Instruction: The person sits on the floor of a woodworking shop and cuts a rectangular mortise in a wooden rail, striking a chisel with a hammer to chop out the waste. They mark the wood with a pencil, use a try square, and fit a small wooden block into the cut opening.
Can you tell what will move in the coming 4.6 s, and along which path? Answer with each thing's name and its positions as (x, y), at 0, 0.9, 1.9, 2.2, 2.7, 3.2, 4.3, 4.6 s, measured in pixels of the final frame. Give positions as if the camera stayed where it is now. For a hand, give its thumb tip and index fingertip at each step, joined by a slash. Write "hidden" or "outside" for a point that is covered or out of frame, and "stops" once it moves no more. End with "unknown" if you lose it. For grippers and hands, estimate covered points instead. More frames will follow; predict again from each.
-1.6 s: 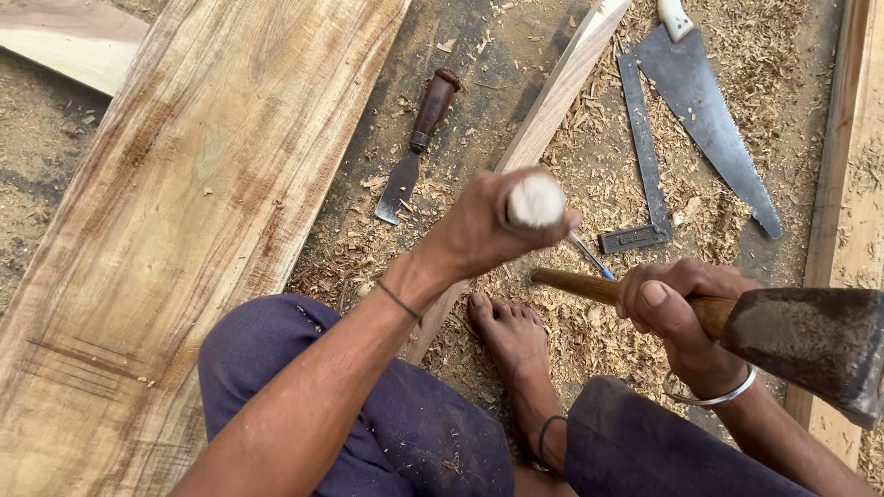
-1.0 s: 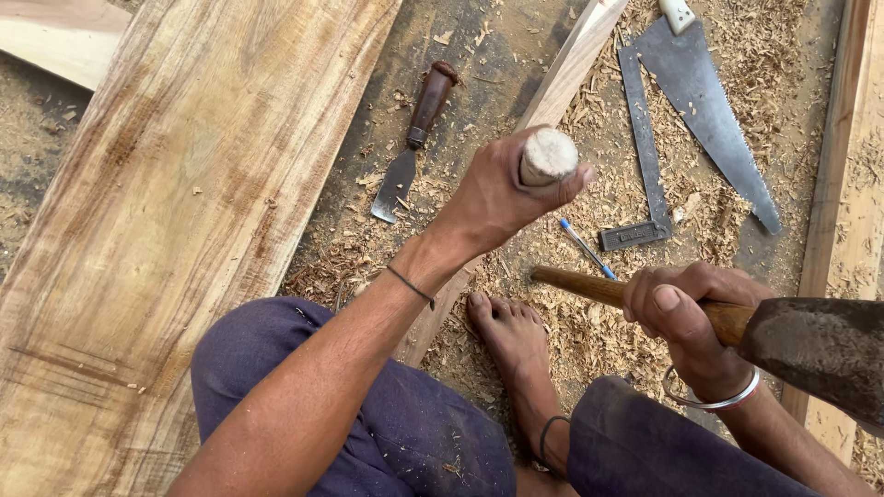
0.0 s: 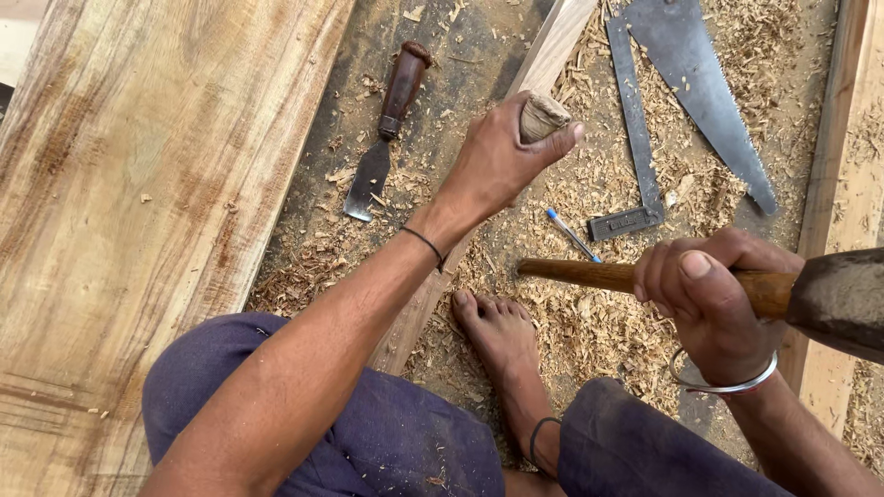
narrow mortise chisel with wooden handle: (537, 124) (536, 89) (540, 124) (549, 97) (488, 87) (437, 341) (440, 301) (446, 290)
adze-style hammer with wooden handle: (780, 294) (774, 300) (774, 296) (778, 301) (773, 303) (753, 305) (600, 437) (556, 436)
left hand: (574, 138)/(545, 138) (584, 109)/(562, 100) (564, 137)/(546, 140) (578, 111)/(565, 122) (512, 100)/(513, 84) (508, 363)/(451, 299) (432, 285)/(452, 294) (441, 265)/(459, 283)
right hand: (696, 255)/(702, 301) (701, 259)/(704, 300) (694, 257)/(706, 307) (701, 262)/(707, 307) (694, 264)/(700, 308) (670, 270)/(684, 305) (614, 448)/(620, 423) (568, 472)/(567, 423)

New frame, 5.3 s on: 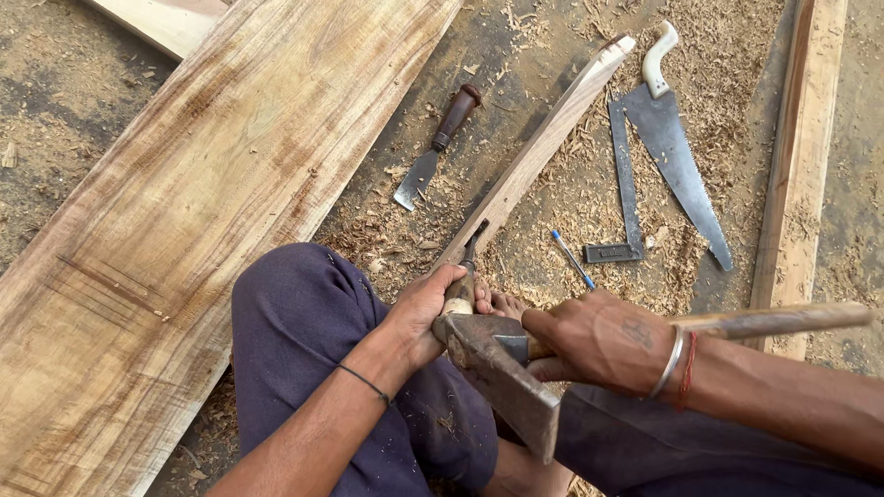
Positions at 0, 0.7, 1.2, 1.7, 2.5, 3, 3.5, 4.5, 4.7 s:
narrow mortise chisel with wooden handle: (461, 286) (463, 277) (455, 282) (461, 278) (462, 281) (473, 272) (515, 212) (529, 215) (515, 218)
adze-style hammer with wooden handle: (525, 352) (530, 365) (516, 373) (513, 335) (526, 340) (673, 313) (704, 305) (666, 264) (616, 250)
left hand: (461, 266)/(471, 280) (463, 255)/(478, 276) (462, 257)/(467, 268) (469, 248)/(474, 262) (462, 256)/(468, 262) (508, 280)/(505, 251) (540, 233)/(536, 212) (539, 245)/(558, 198) (550, 237)/(549, 210)
right hand: (529, 384)/(542, 340) (538, 388)/(550, 364) (511, 408)/(531, 358) (521, 363)/(530, 328) (545, 362)/(548, 336) (595, 291)/(614, 307) (629, 266)/(626, 289) (646, 223)/(639, 214) (569, 286)/(572, 275)

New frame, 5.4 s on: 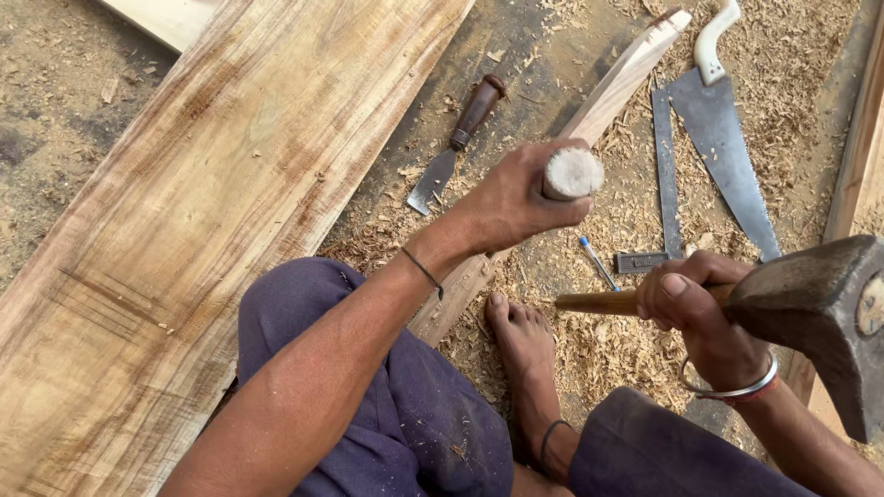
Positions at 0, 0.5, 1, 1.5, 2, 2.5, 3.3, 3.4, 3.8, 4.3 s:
narrow mortise chisel with wooden handle: (568, 177) (570, 192) (554, 194) (559, 171) (586, 194) (592, 148) (573, 188) (587, 169) (590, 142) (584, 148)
adze-style hammer with wooden handle: (746, 301) (720, 297) (669, 242) (655, 249) (752, 310) (750, 300) (770, 305) (767, 301) (760, 300) (768, 291)
left hand: (594, 213)/(594, 148) (587, 228)/(597, 175) (594, 240)/(605, 199) (596, 213)/(590, 196) (605, 221)/(605, 192) (635, 171)/(614, 144) (614, 211)/(602, 176) (616, 193)/(604, 171) (613, 169)/(597, 154) (621, 168)/(593, 158)
right hand: (674, 280)/(689, 311) (772, 223)/(777, 301) (617, 272)/(623, 252) (614, 297)/(596, 258) (670, 284)/(681, 306) (677, 275)/(684, 300) (702, 277)/(703, 304) (702, 272)/(701, 302) (695, 272)/(699, 302) (705, 263)/(706, 293)

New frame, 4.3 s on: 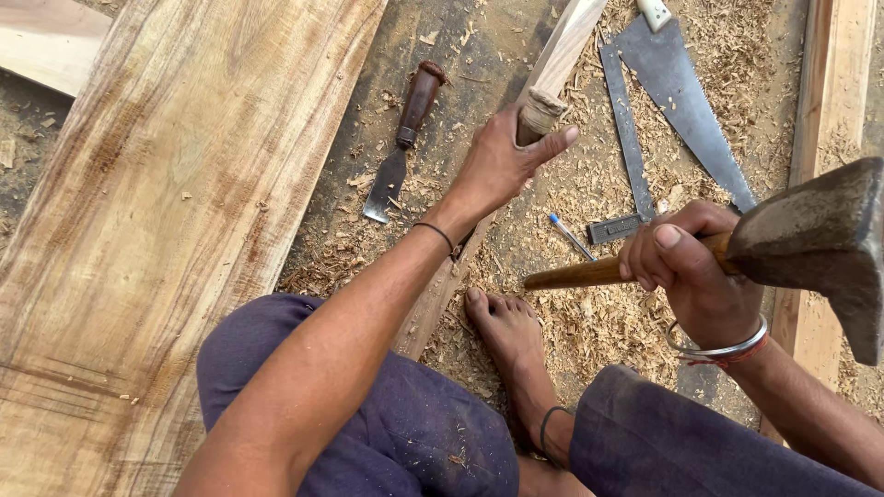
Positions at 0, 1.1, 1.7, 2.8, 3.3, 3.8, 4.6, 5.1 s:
narrow mortise chisel with wooden handle: (535, 121) (536, 130) (554, 135) (534, 86) (543, 138) (543, 143) (416, 54) (489, 145)
adze-style hammer with wooden handle: (735, 251) (750, 251) (744, 254) (754, 251) (755, 248) (754, 248) (746, 229) (579, 314)
left hand: (575, 137)/(547, 128) (569, 138)/(546, 126) (581, 154)/(567, 135) (558, 112)/(545, 117) (579, 155)/(557, 139) (573, 159)/(549, 152) (438, 42)/(417, 43) (515, 129)/(502, 106)
right hand: (669, 231)/(675, 261) (685, 233)/(689, 270) (692, 234)/(697, 276) (688, 235)/(692, 263) (686, 236)/(691, 273) (691, 235)/(698, 274) (660, 225)/(673, 263) (491, 297)/(475, 312)

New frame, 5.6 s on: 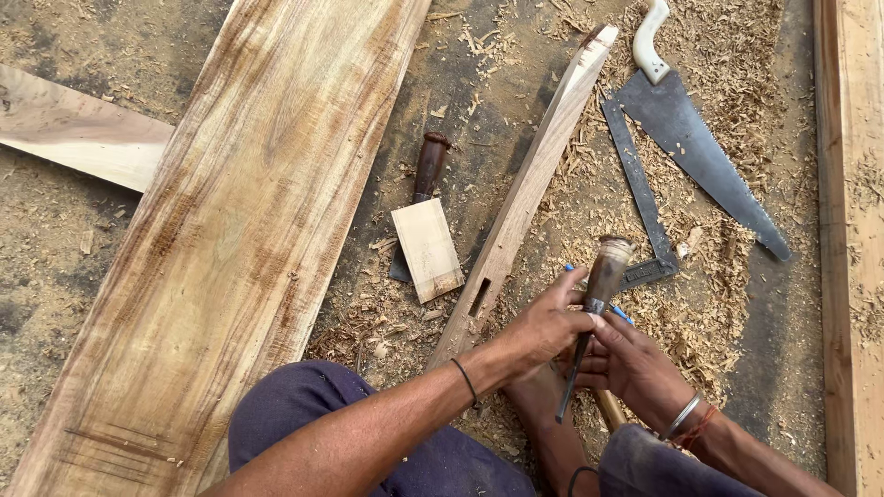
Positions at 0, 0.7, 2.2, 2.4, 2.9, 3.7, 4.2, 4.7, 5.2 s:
narrow mortise chisel with wooden handle: (595, 304) (732, 327) stops
small flat wooden block: (427, 250) (433, 256) (580, 284) (554, 306) (532, 308) (507, 307) (506, 300) stops
left hand: (597, 325)/(586, 268) (430, 228)/(410, 199) (533, 250)/(539, 241) (516, 259)/(513, 251) (517, 276)/(522, 255) (503, 266)/(510, 261) (492, 262)/(501, 257) (496, 269)/(522, 259) (504, 267)/(510, 264)
right hand: (604, 328)/(578, 328) (721, 350)/(754, 325) (619, 313)/(602, 300) (594, 322)/(595, 316) (548, 320)/(564, 283) (515, 298)/(526, 269) (510, 273)/(515, 266) (515, 272)/(521, 260) (503, 272)/(514, 260)

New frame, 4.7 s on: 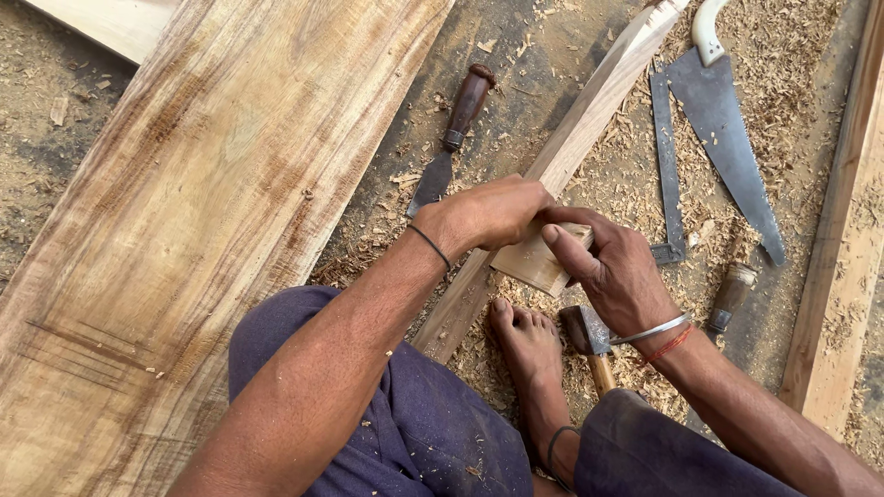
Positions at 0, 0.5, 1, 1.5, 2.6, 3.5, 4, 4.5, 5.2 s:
small flat wooden block: (537, 254) (525, 258) (509, 256) (452, 260) (560, 267) (584, 240) (505, 228) (449, 198) (461, 231)
left hand: (514, 227)/(542, 221) (525, 226)/(529, 224) (490, 251)/(532, 211) (490, 237)/(504, 226) (528, 218)/(507, 226) (501, 341)/(499, 287) (508, 237)/(491, 245) (453, 211)/(447, 205) (466, 259)/(446, 292)
right hand: (552, 230)/(550, 220) (539, 229)/(542, 219) (521, 220)/(518, 220) (488, 239)/(487, 229) (527, 288)/(567, 235) (546, 259)/(584, 216) (508, 272)/(536, 206) (531, 259)/(514, 254) (522, 290)/(512, 299)

